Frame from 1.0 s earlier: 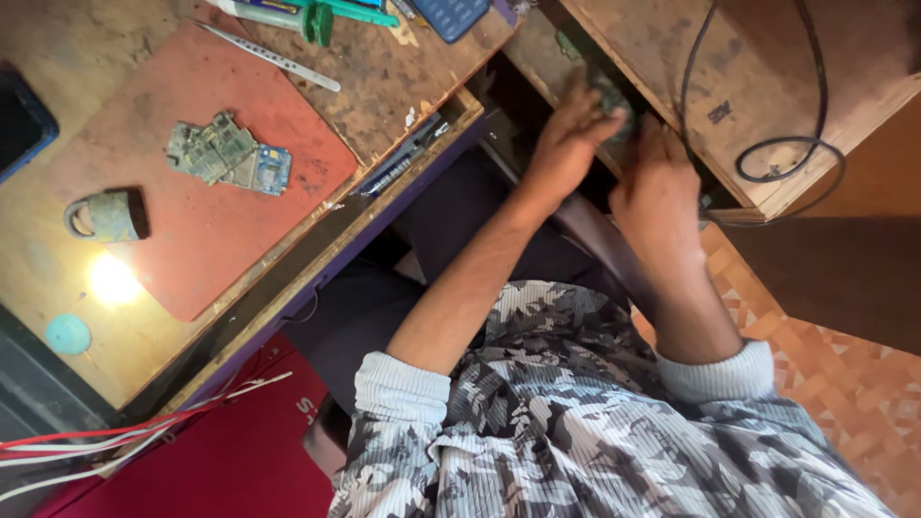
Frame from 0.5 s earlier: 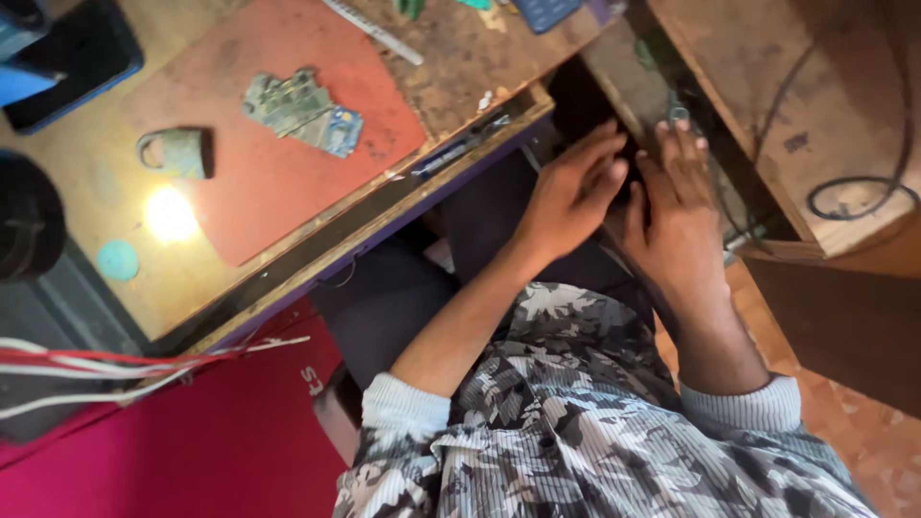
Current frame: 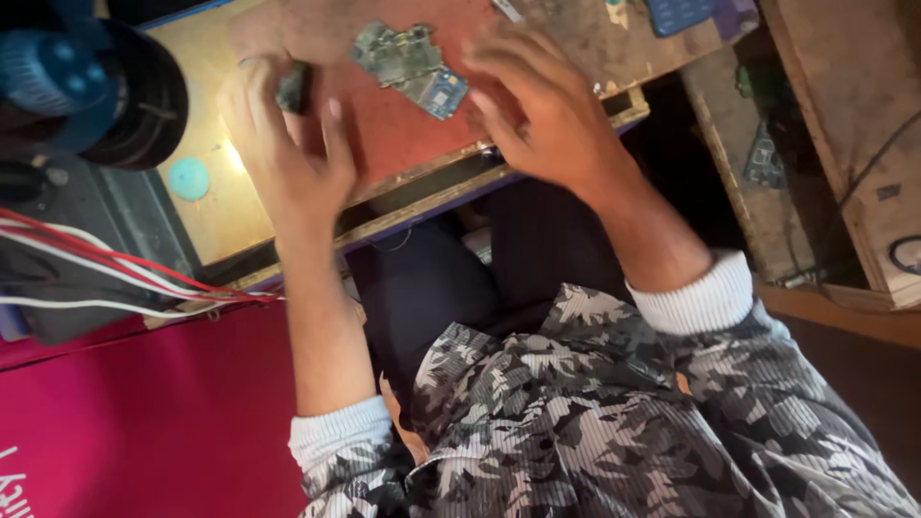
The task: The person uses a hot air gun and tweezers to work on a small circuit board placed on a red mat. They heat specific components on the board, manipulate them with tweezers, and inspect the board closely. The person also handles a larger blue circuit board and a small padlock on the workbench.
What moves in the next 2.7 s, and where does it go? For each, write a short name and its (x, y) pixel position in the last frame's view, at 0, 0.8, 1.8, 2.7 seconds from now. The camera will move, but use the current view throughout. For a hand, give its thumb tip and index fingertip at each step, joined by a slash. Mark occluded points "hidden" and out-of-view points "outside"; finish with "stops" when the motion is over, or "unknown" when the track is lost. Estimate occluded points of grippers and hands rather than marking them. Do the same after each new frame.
small green circuit board: (406, 55) (406, 55) (406, 55) (393, 94)
larger blue circuit board: (430, 85) (430, 85) (402, 2) (410, 1)
small metal padlock: (286, 85) (272, 92) (260, 82) (228, 79)
left hand: (333, 109)/(289, 71) (291, 106)/(275, 75) (352, 147)/(339, 102) (340, 138)/(292, 80)
right hand: (478, 92)/(468, 55) outside (418, 23)/outside (423, 99)/(407, 89)

